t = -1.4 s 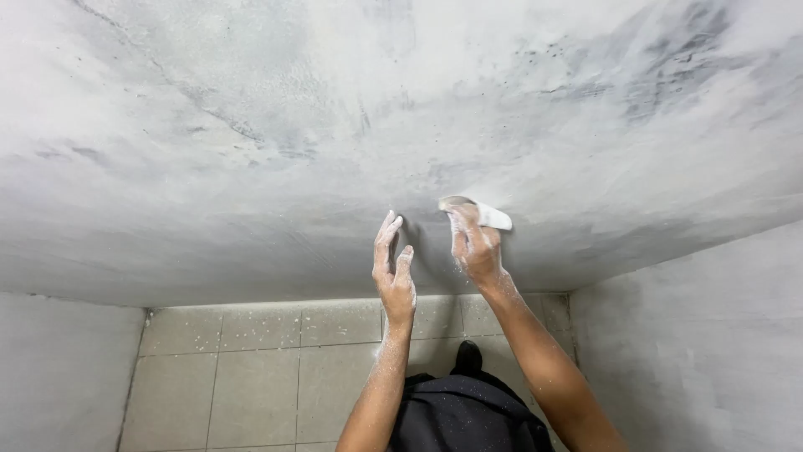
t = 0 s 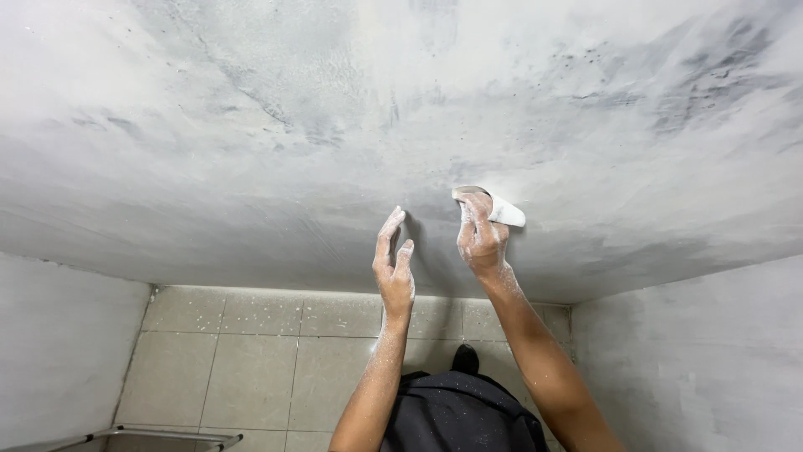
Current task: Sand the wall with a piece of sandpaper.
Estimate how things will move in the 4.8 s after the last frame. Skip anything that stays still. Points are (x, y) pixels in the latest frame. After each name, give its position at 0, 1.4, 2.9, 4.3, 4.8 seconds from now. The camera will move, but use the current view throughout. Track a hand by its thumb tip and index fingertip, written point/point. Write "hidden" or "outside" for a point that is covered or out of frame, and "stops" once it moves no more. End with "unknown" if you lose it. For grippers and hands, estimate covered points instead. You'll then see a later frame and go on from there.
dusty white sandpaper sheet: (491, 206) (504, 180) (413, 235) (528, 280) (607, 292)
left hand: (407, 246)/(402, 216) (383, 253)/(371, 224) (344, 283)/(334, 255) (452, 280)/(447, 255) (531, 291)/(528, 267)
right hand: (472, 203)/(468, 193) (481, 182)/(480, 175) (403, 247)/(399, 242) (535, 262)/(524, 256) (619, 276)/(609, 272)

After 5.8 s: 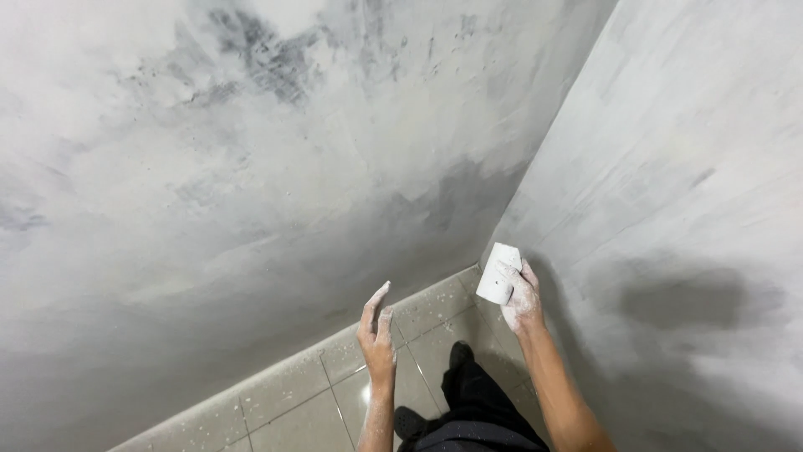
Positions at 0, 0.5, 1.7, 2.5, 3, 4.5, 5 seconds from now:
dusty white sandpaper sheet: (499, 274) (522, 160) outside outside outside hidden outside
left hand: (388, 309)/(385, 289) (440, 214)/(434, 190) (523, 12)/outside outside outside outside outside
right hand: (502, 266)/(504, 253) (531, 155)/(532, 144) outside outside outside unknown

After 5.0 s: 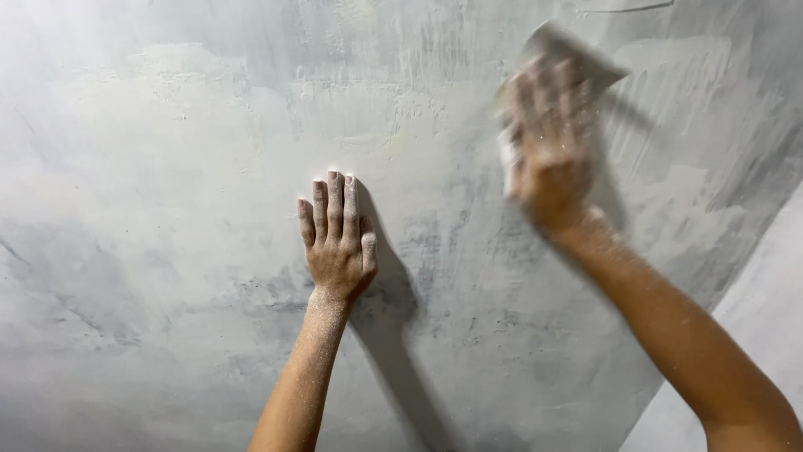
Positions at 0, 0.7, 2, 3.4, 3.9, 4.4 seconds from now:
dusty white sandpaper sheet: (561, 70) (565, 99) (535, 92) (423, 148) (320, 211) (260, 288)
left hand: (361, 221)/(347, 180) (364, 233)/(352, 194) (364, 262)/(348, 225) (321, 287)/(306, 249) (290, 311)/(266, 282) (261, 349)/(237, 322)
right hand: (516, 118)/(522, 74) (531, 139)/(539, 97) (506, 115)/(513, 73) (393, 175)/(387, 152) (327, 235)/(303, 209) (271, 318)/(240, 299)

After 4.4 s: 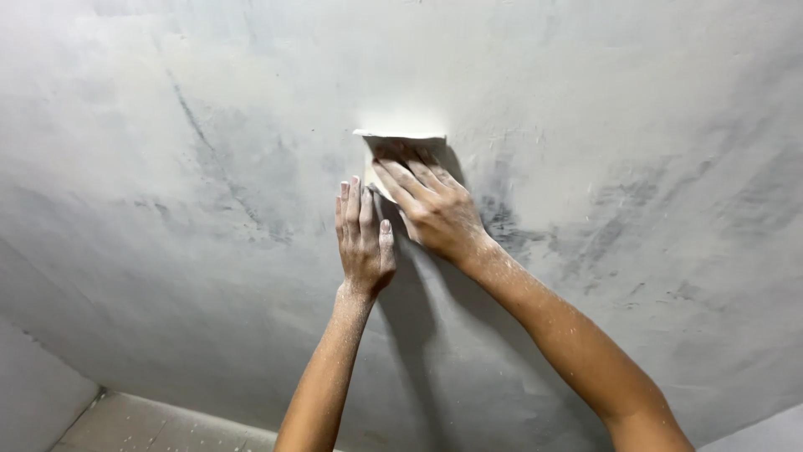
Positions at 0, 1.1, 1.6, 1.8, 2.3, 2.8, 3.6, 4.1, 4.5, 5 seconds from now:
dusty white sandpaper sheet: (401, 158) (295, 338) (311, 321) (315, 306) (259, 204) (188, 110) (109, 66) (99, 9) outside (127, 105)
left hand: (382, 222)/(366, 188) (202, 359)/(204, 334) (175, 341)/(182, 319) (172, 326)/(179, 304) (137, 265)/(134, 242) (106, 201)/(92, 172) (73, 143)/(44, 104) (39, 158)/(18, 123) (0, 167)/outside (16, 205)/(3, 174)
right hand: (404, 194)/(380, 164) (305, 331)/(301, 326) (325, 315)/(321, 310) (326, 306)/(330, 292) (241, 231)/(253, 203) (176, 136)/(176, 103) (114, 98)/(77, 76) (102, 49)/(69, 14) (57, 14)/outside (139, 156)/(130, 124)

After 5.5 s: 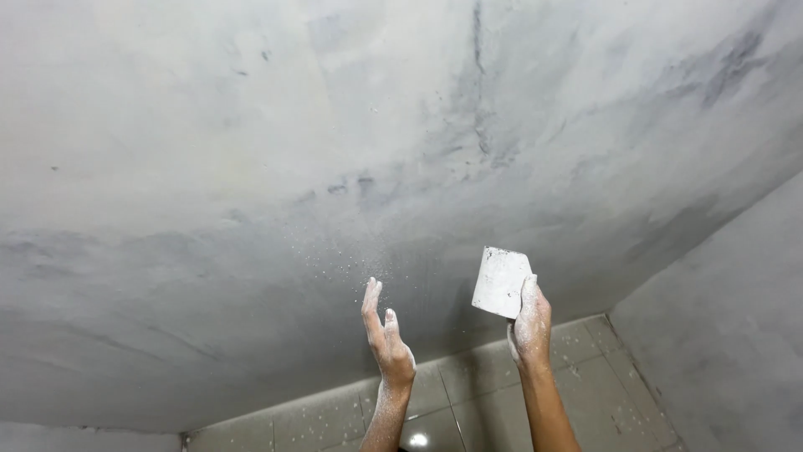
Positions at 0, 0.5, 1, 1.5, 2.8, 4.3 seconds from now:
dusty white sandpaper sheet: (502, 282) (495, 338) (455, 349) (388, 323) hidden outside
left hand: (389, 313)/(378, 285) (410, 356)/(407, 336) (381, 381)/(378, 360) (299, 366)/(299, 344) outside outside
right hand: (534, 280)/(511, 270) (516, 328)/(501, 321) (472, 336)/(457, 334) (392, 322)/(389, 311) unknown

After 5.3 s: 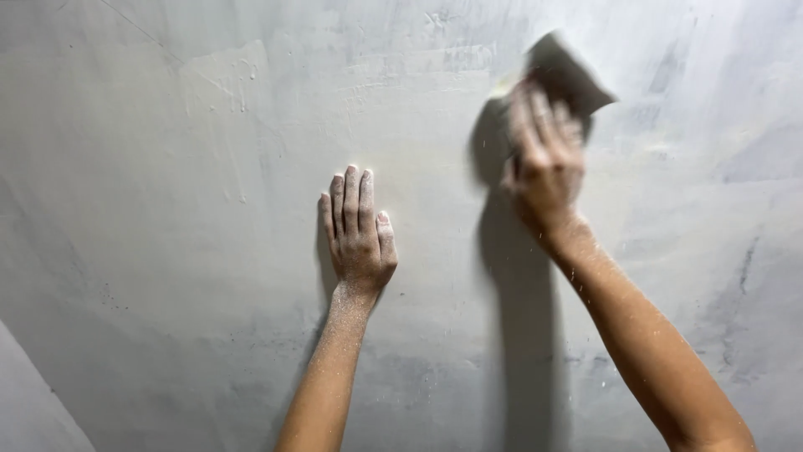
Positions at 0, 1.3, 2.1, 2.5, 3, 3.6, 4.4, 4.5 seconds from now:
dusty white sandpaper sheet: (558, 83) (462, 99) (427, 127) (416, 131) (393, 165) (441, 148) (602, 101) (504, 210)
left hand: (376, 216)/(366, 176) (363, 220)/(349, 182) (364, 232)/(352, 194) (350, 237)/(329, 202) (356, 263)/(329, 231) (358, 283)/(333, 253) (354, 309)/(337, 275) (354, 308)/(333, 275)
right hand: (520, 129)/(514, 99) (441, 134)/(434, 105) (419, 149)/(414, 122) (408, 166)/(385, 149) (397, 199)/(376, 176) (431, 185)/(407, 167) (580, 140)/(582, 120) (503, 245)/(492, 229)

